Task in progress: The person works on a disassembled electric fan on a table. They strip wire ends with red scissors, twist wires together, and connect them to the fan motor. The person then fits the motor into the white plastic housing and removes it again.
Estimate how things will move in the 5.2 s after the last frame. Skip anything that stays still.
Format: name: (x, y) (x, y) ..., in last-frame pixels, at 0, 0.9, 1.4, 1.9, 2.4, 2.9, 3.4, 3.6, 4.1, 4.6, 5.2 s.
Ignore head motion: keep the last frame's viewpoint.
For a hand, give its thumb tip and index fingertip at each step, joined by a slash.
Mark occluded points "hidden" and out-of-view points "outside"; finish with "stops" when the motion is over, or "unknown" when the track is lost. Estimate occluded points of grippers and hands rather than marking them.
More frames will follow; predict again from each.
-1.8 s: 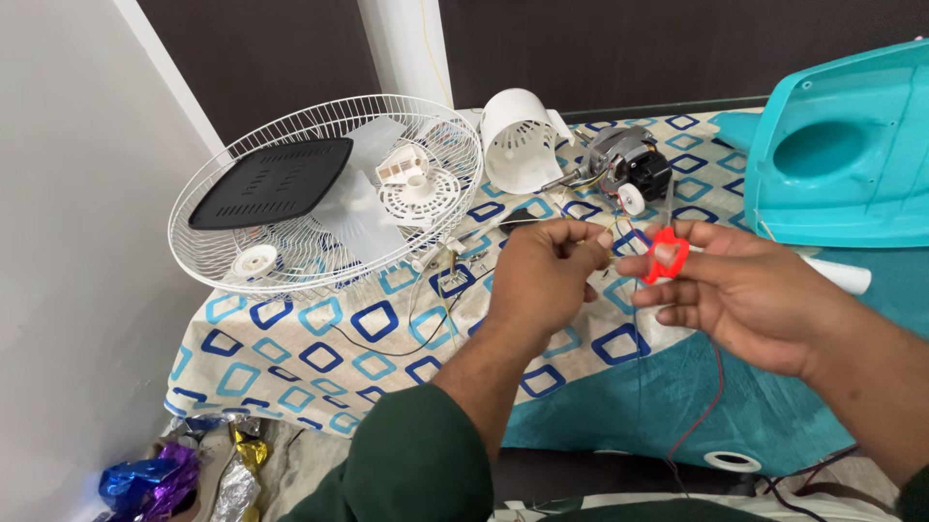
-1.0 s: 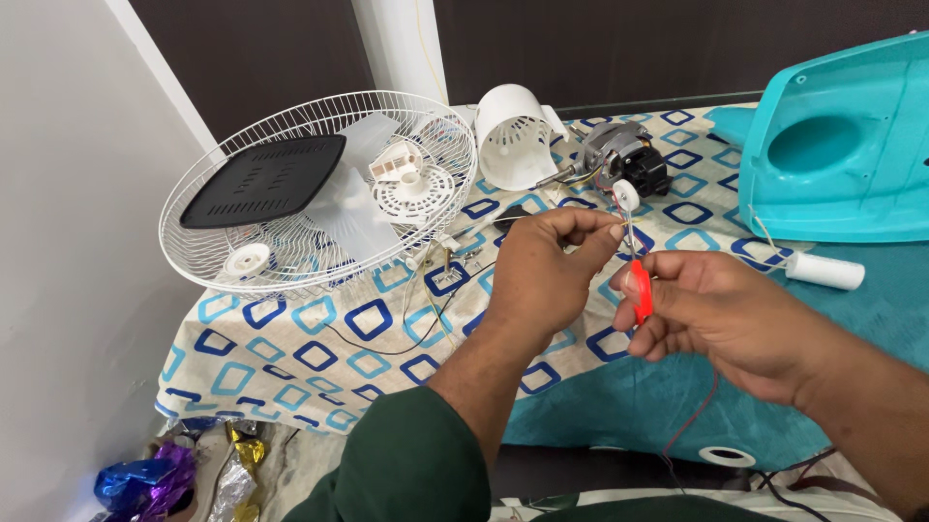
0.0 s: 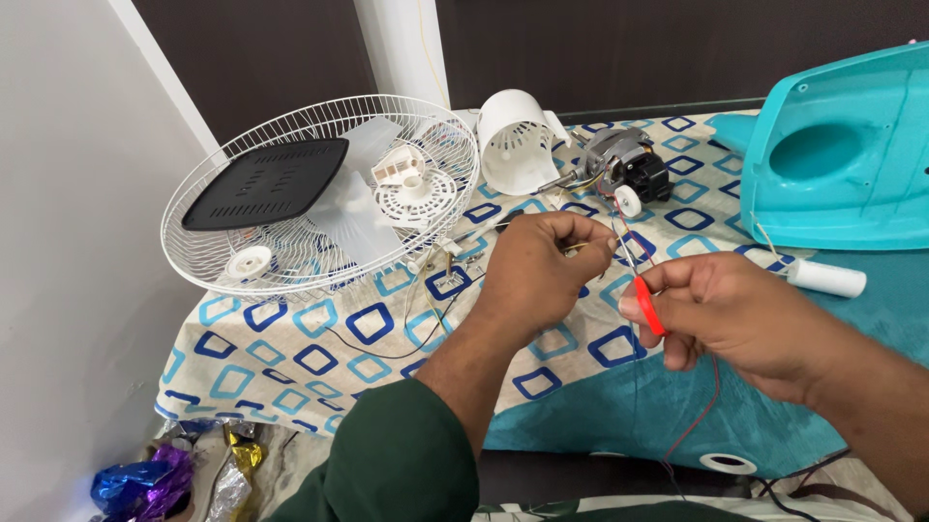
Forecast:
red-handled scissors: (643, 287) (646, 282) (647, 279) (648, 283) (646, 281) (649, 274) (650, 277) (651, 278) (650, 274) (652, 276) (659, 263)
left hand: (614, 246)/(612, 245) (615, 246)/(611, 242) (621, 236)/(618, 248) (618, 232)/(619, 248) (618, 235)/(616, 246) (620, 231)/(618, 242) (614, 243)/(613, 245) (618, 230)/(615, 251) (621, 232)/(617, 234) (619, 239)/(616, 240) (616, 226)/(617, 244)
right hand: (634, 299)/(631, 317) (641, 293)/(634, 311) (637, 287)/(637, 311) (652, 300)/(637, 304) (641, 295)/(633, 306) (634, 284)/(642, 314) (641, 288)/(637, 304) (642, 294)/(640, 310) (647, 290)/(641, 304) (648, 290)/(642, 312) (658, 256)/(633, 286)

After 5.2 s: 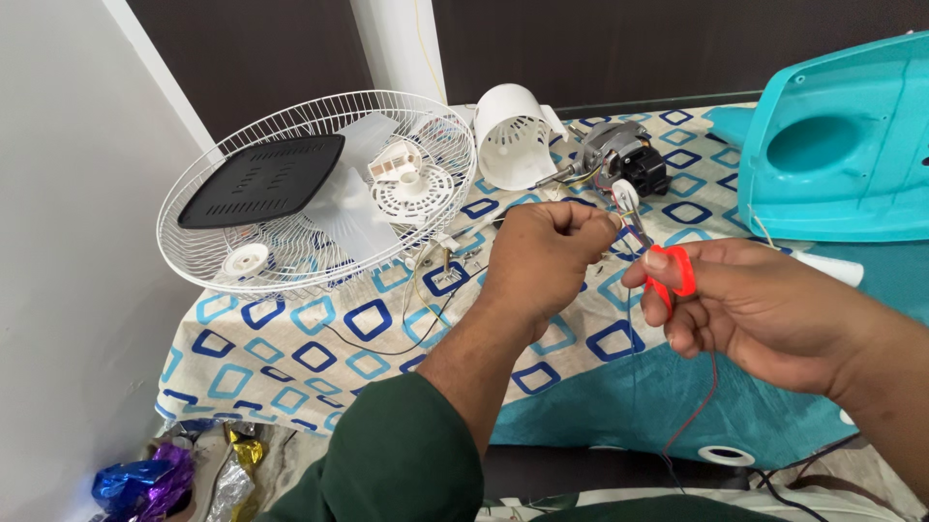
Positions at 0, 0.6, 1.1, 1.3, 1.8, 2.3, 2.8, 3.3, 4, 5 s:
red-handled scissors: (658, 258) (651, 276) (652, 278) (651, 278) (655, 272) (641, 267) (650, 265) (726, 268) (718, 276) hidden
thin yellow wire: (581, 229) (572, 234) (574, 237) (578, 234) (576, 231) (487, 338) (492, 334) (481, 335) (472, 349) (555, 380)
left hand: (614, 221)/(615, 239) (616, 234)/(612, 240) (618, 235)/(610, 241) (615, 232)/(609, 251) (616, 221)/(618, 240) (610, 228)/(602, 239) (585, 208)/(582, 220) (610, 218)/(611, 231) (611, 233)/(616, 254) (615, 253)/(616, 272)
right hand: (656, 250)/(631, 281) (637, 291)/(642, 315) (645, 294)/(641, 308) (642, 293)/(642, 310) (643, 280)/(638, 304) (627, 270)/(621, 306) (642, 272)/(639, 303) (737, 282)/(748, 268) (694, 249)/(693, 219) (656, 239)/(636, 239)

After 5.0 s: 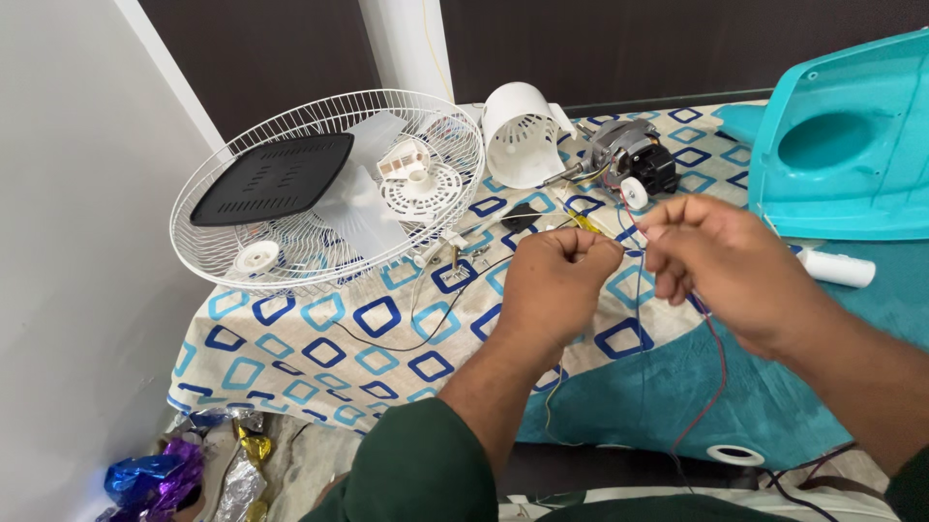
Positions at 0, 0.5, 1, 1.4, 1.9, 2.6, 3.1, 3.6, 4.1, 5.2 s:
thin yellow wire: (557, 374) (555, 390) (554, 372) (545, 393) (534, 388) (593, 257) (548, 388) (544, 395) (513, 340) (540, 279)
left hand: (618, 247)/(619, 267) (623, 257)/(615, 250) (604, 250)/(612, 267) (617, 264)/(611, 271) (608, 247)/(612, 261) (629, 263)/(623, 264) (624, 254)/(624, 261) (623, 246)/(623, 260) (541, 197)/(547, 208) (551, 179)/(551, 184)
right hand: (659, 234)/(639, 233) (642, 244)/(650, 269) (636, 259)/(629, 213) (638, 261)/(640, 271) (647, 263)/(645, 227) (661, 245)/(659, 263) (653, 251)/(651, 260) (642, 245)/(643, 249) (687, 193)/(682, 191) (584, 187)/(569, 142)

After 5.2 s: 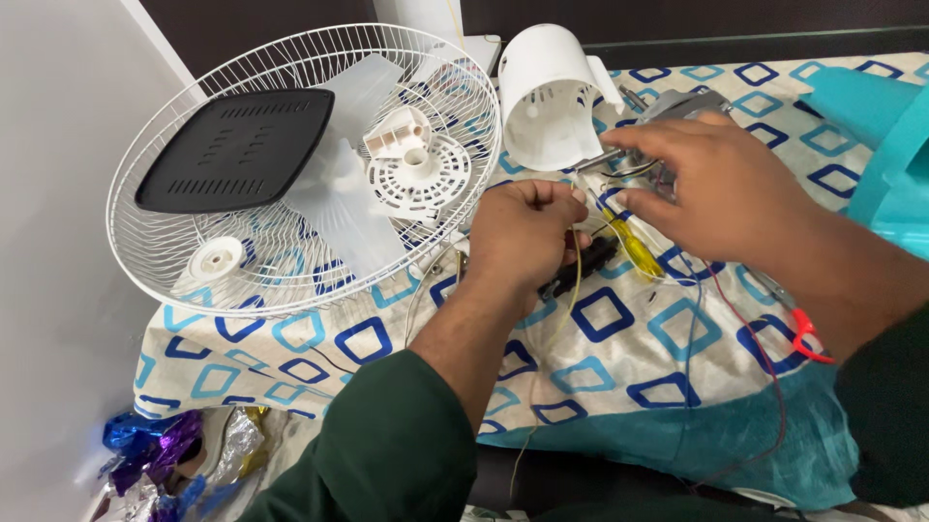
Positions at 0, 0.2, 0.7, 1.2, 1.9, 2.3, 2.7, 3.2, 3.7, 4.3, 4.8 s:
thin yellow wire: (560, 322) (576, 326) (583, 316) (580, 308) (579, 298) (570, 291) (563, 297) (561, 296) (566, 296) (570, 301) (568, 306)
left hand: (585, 196)/(585, 201) (598, 197)/(585, 205) (611, 180)/(595, 192) (608, 174)/(593, 181) (613, 147)/(618, 154) (623, 148)/(622, 149) (627, 155)/(626, 155) (630, 154)/(626, 155) (628, 160)/(632, 163) (632, 146)/(636, 167) (643, 161)/(641, 159)
right hand: (627, 203)/(613, 141) (630, 200)/(616, 161) (631, 197)/(629, 170) (620, 182)/(605, 164) (624, 162)/(615, 161) (624, 155)/(624, 154) (636, 153)/(626, 150) (630, 158)/(627, 152) (639, 165)/(655, 128) (647, 149)/(638, 133) (653, 154)/(657, 162)

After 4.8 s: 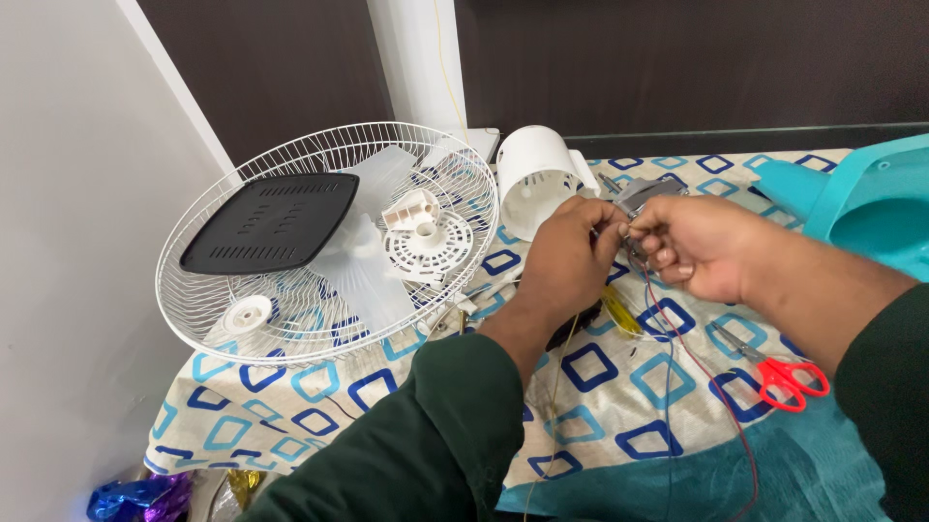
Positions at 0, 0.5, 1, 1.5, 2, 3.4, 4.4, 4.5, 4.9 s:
thin yellow wire: (562, 355) (563, 355) (557, 365) (561, 360) (551, 392) (558, 372) (563, 359) stops
left hand: (621, 228)/(620, 226) (626, 226)/(621, 229) (622, 236)/(622, 232) (622, 232)/(619, 234) (628, 236)/(625, 232) (620, 234)/(616, 239) (601, 221)/(605, 225) (600, 224)/(602, 227) (596, 226)/(591, 235)
right hand: (632, 222)/(635, 229) (628, 230)/(627, 216) (640, 226)/(635, 239) (637, 233)/(642, 227) (640, 222)/(635, 243) (633, 195)/(632, 238) (615, 234)/(608, 205) (612, 232)/(603, 199) (605, 239)/(599, 218)

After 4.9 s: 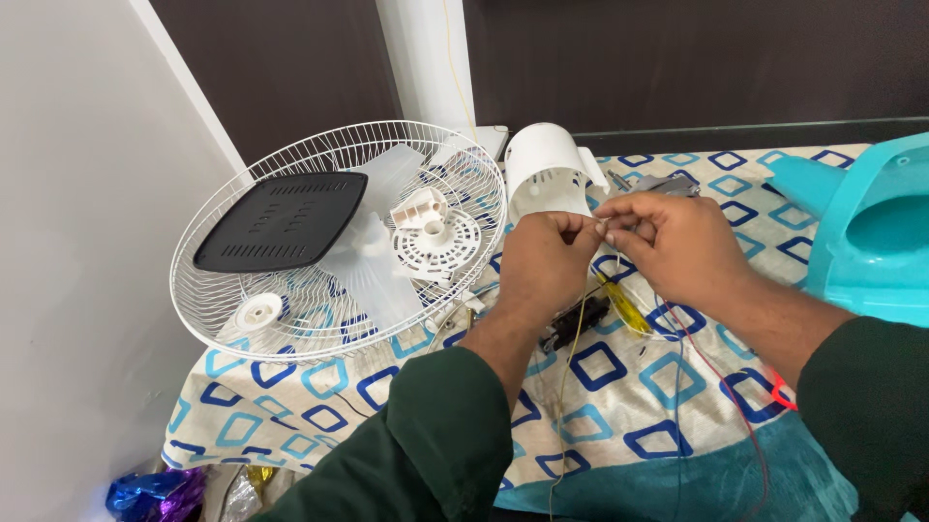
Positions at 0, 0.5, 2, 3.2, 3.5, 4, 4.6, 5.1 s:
right hand: (610, 238)/(604, 218) (611, 231)/(604, 230) (606, 235)/(609, 212) (606, 241)/(609, 236) (607, 234)/(606, 224) (608, 232)/(608, 224) (602, 233)/(606, 236) (600, 236)/(601, 217)

